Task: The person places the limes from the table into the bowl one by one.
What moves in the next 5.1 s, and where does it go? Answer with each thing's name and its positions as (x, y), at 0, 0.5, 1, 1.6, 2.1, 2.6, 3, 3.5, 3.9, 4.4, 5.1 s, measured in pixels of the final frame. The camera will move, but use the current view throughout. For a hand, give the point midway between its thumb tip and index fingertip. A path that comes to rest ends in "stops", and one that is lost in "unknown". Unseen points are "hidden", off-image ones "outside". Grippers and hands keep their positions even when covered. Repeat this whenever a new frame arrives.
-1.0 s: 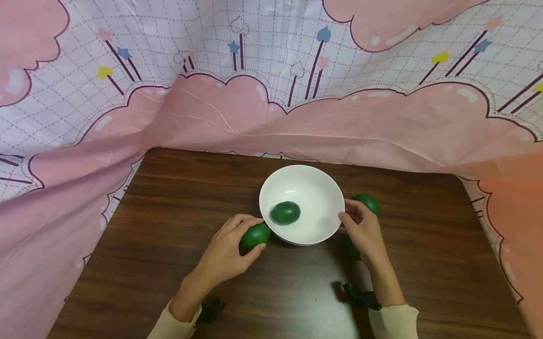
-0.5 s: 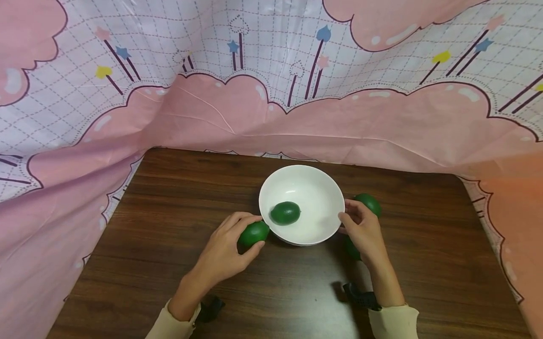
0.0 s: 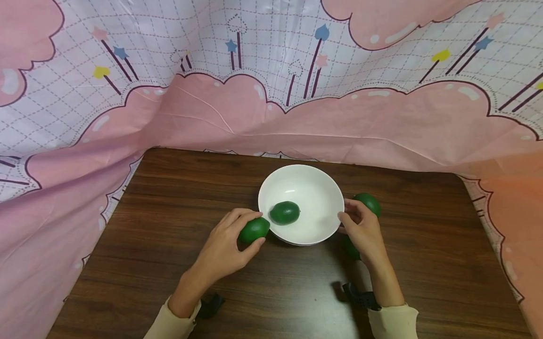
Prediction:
green lime: (254, 231) (255, 225) (256, 220) (257, 216) (261, 213) (265, 210) (268, 208) (273, 207) (279, 205) (282, 202) (286, 196)
left hand: (267, 227) (268, 222) (269, 218) (270, 213) (274, 210) (277, 207) (279, 206) (284, 203) (289, 202) (293, 198) (297, 192)

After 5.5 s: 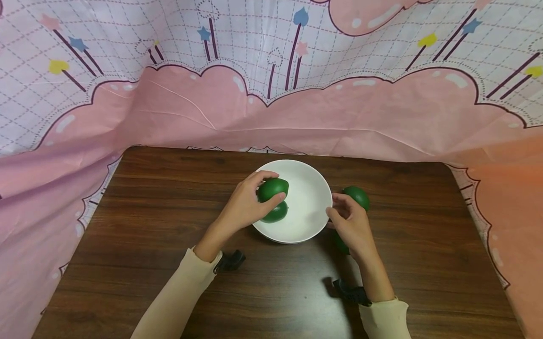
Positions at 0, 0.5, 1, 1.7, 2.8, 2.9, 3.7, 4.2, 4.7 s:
green lime: (273, 190) (277, 186) (279, 184) (282, 184) (284, 190) stops
left hand: (285, 186) (288, 182) (291, 181) (293, 181) (291, 180) (290, 181) (260, 180) (253, 182) (256, 185)

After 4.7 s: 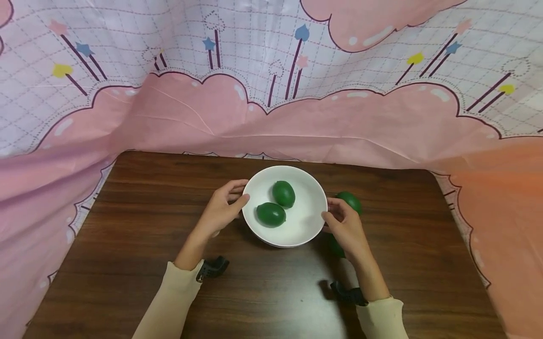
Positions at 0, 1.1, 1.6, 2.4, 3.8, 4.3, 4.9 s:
right hand: (324, 205) (325, 205) (325, 205) (323, 205) (336, 220) (337, 229) (337, 232)

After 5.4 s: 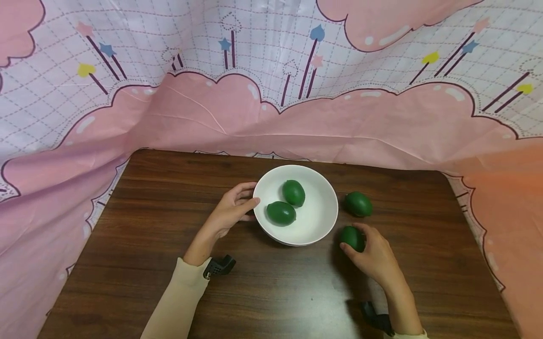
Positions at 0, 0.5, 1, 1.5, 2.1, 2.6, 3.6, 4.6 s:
green lime: (352, 239) (352, 239) (352, 238) (352, 236) (352, 232) (347, 231) (346, 227) (345, 226)
right hand: (349, 233) (350, 234) (350, 232) (350, 230) (351, 225) (349, 225) (349, 221) (348, 219)

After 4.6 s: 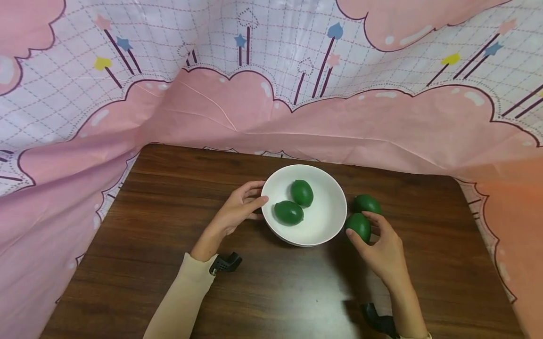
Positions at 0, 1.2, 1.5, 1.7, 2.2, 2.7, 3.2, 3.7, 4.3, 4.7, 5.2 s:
green lime: (358, 228) (358, 223) (359, 221) (360, 219) (360, 216) (360, 214) (358, 211) (355, 208) (345, 208) (345, 208) (339, 206)
right hand: (357, 221) (358, 215) (359, 214) (359, 213) (360, 210) (360, 207) (357, 204) (354, 201) (344, 200) (344, 200) (338, 200)

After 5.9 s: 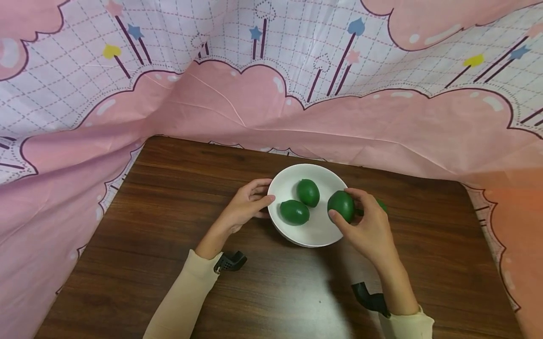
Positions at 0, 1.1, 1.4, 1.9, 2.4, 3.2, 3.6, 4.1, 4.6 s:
green lime: (341, 207) (333, 206) (332, 206) (330, 208) (329, 208) (327, 211) (326, 212) (323, 215) (323, 215)
right hand: (341, 201) (331, 201) (330, 201) (327, 203) (327, 203) (325, 205) (324, 207) (327, 205) (331, 204)

